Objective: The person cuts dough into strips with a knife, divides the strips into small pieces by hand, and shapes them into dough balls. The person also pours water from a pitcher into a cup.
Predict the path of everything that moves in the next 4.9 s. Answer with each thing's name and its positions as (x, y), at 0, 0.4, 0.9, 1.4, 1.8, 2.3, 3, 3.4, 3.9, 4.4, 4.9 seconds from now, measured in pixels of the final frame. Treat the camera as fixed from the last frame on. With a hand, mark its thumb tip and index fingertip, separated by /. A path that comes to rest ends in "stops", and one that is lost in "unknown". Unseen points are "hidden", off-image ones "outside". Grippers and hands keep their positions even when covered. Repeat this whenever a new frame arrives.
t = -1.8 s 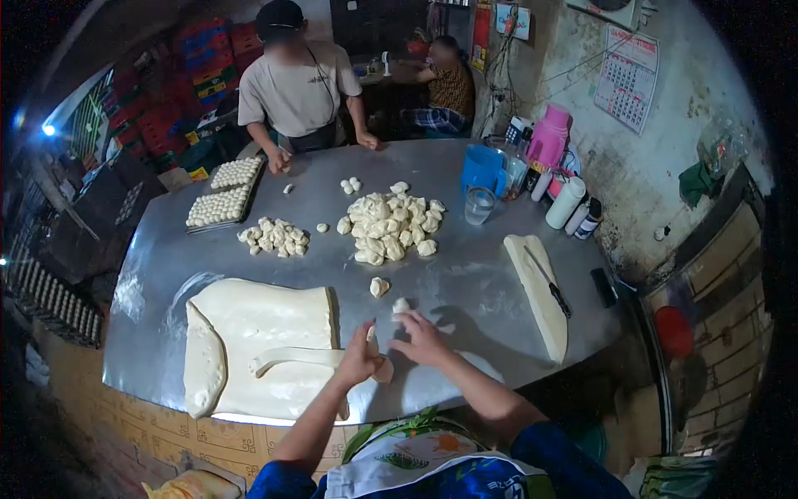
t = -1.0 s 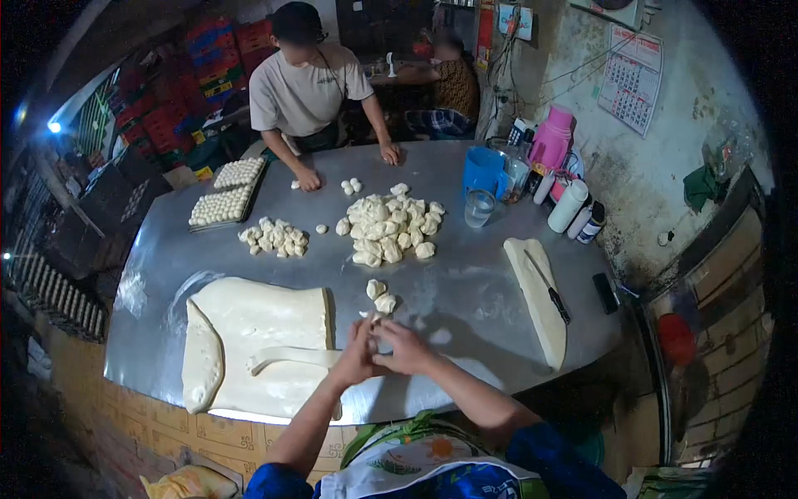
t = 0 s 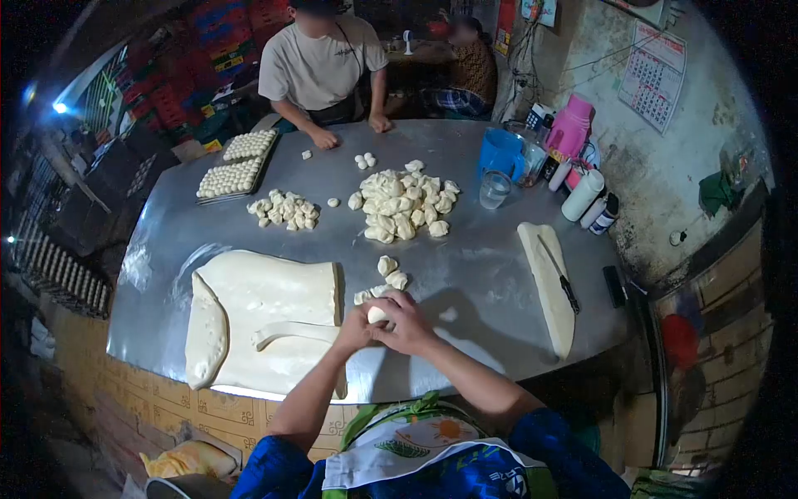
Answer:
long dough strip: (320, 332) (318, 332) (306, 330) (316, 334) (308, 335) (323, 346) (341, 330) (347, 338) (344, 339) (340, 331) (372, 333)
left hand: (383, 328)/(386, 312) (380, 338)/(383, 324) (363, 309)/(361, 288) (377, 341)/(375, 331) (365, 324)/(361, 306) (376, 361)/(386, 354) (400, 322)/(402, 307) (394, 344)/(397, 338) (382, 345)/(388, 335) (361, 328)/(365, 316) (377, 348)/(383, 333)
right hand: (375, 321)/(375, 303) (374, 319)/(377, 302) (365, 321)/(362, 302) (371, 325)/(371, 302) (361, 327)/(365, 305) (374, 325)/(380, 310) (386, 320)/(386, 299) (404, 328)/(409, 312) (387, 322)/(387, 304) (366, 330)/(363, 313) (379, 324)/(385, 306)

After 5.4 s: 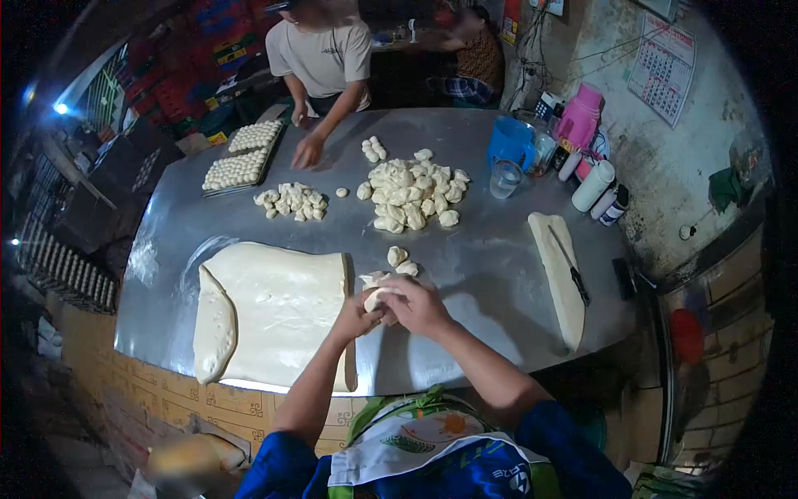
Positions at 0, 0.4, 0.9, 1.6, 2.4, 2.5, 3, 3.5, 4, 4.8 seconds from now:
long dough strip: (375, 302) (387, 307) (397, 318) hidden hidden hidden hidden hidden hidden hidden
bunch of dough pieces: (394, 273) (394, 273) (394, 273) (394, 273) (371, 240) (363, 217) (389, 203) stops
small round dough ball: (342, 192) (342, 192) (342, 192) (342, 192) (342, 192) (342, 192) (337, 189) (268, 171) (328, 247) (313, 233)
left hand: (384, 313)/(383, 293) (391, 317)/(395, 308) (392, 314)/(396, 290) (428, 335)/(433, 329) (361, 252)/(358, 231) (348, 229)/(344, 211) (336, 192)/(333, 186) (277, 172)/(270, 171) (345, 257)/(345, 248) (312, 248)/(317, 239)
right hand: (382, 308)/(380, 292) (381, 305)/(385, 285) (391, 318)/(393, 293) (416, 309)/(419, 291) (383, 245)/(372, 216) (378, 221)/(369, 191) (397, 298)/(388, 288) (412, 309)/(409, 302) (357, 255)/(354, 239) (311, 241)/(310, 223)

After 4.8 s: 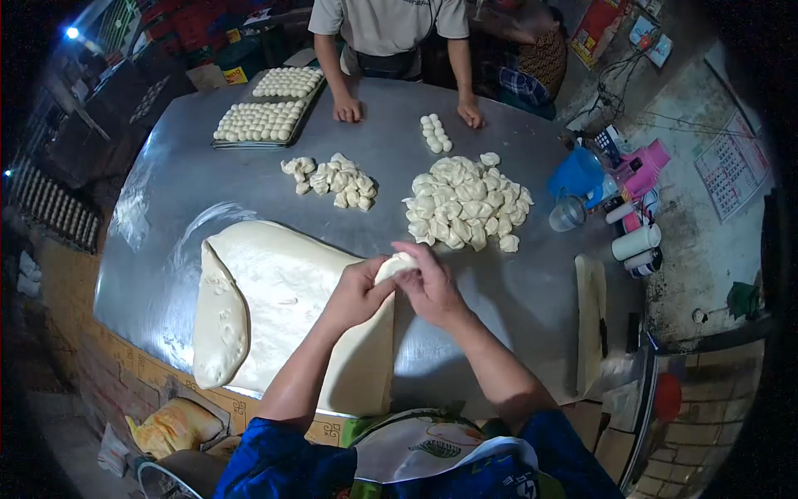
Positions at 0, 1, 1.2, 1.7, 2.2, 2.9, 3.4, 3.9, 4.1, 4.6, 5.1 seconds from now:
black-handled knife: (601, 317) (601, 317) (601, 317) (601, 317) (603, 311) (585, 271) (587, 436) (590, 267) (597, 312) (586, 426) (552, 333)
small round dough ball: (397, 266) (393, 363) (395, 369) (468, 364) (566, 379) (547, 380) (533, 386) (518, 390) (511, 392) (493, 395) (557, 352)
left hand: (394, 287)/(402, 276) (408, 367)/(404, 363) (413, 376)/(407, 373) (483, 372)/(476, 370) (574, 386)/(569, 382) (557, 387)/(551, 382) (542, 396)/(535, 391) (525, 399)/(516, 399) (539, 403)/(530, 401) (507, 403)/(496, 402) (567, 358)/(558, 354)
right hand: (394, 278)/(396, 253) (389, 251)/(401, 212) (414, 298)/(410, 265) (534, 374)/(537, 363) (608, 325)/(609, 321) (592, 286)/(594, 273) (590, 440)/(597, 418) (596, 285)/(598, 268) (604, 322)/(604, 305) (585, 445)/(593, 426) (564, 358)/(573, 343)

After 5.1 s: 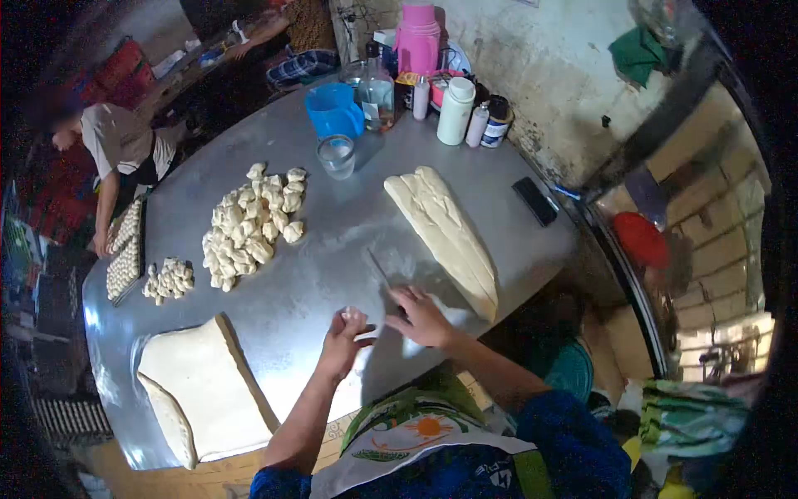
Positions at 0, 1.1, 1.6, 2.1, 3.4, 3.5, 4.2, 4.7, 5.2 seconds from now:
long dough strip: (459, 235) (561, 281) (498, 400) (259, 414) (263, 402) (256, 401) (272, 403) (258, 403) (251, 398)
torn dough piece: hidden hidden hidden hidden (269, 335) (218, 351) stops
torn dough piece: hidden hidden hidden hidden hidden hidden (316, 331) (247, 354) (247, 354)
torn dough piece: hidden hidden hidden hidden hidden hidden hidden (277, 369) (287, 324)
left hand: (362, 317)/(362, 314) (477, 272)/(465, 242) (382, 382)/(384, 355) (289, 427)/(288, 412) (286, 384)/(275, 365) (285, 377)/(275, 360) (310, 398)/(304, 379) (291, 381)/(291, 374) (277, 387)/(276, 375)
right hand: (393, 308)/(397, 285) (560, 240)/(565, 210) (538, 460)/(536, 428) (265, 424)/(268, 423) (296, 368)/(292, 346) (281, 389)/(272, 367) (314, 357)/(310, 338) (268, 384)/(255, 371) (295, 344)/(291, 327)

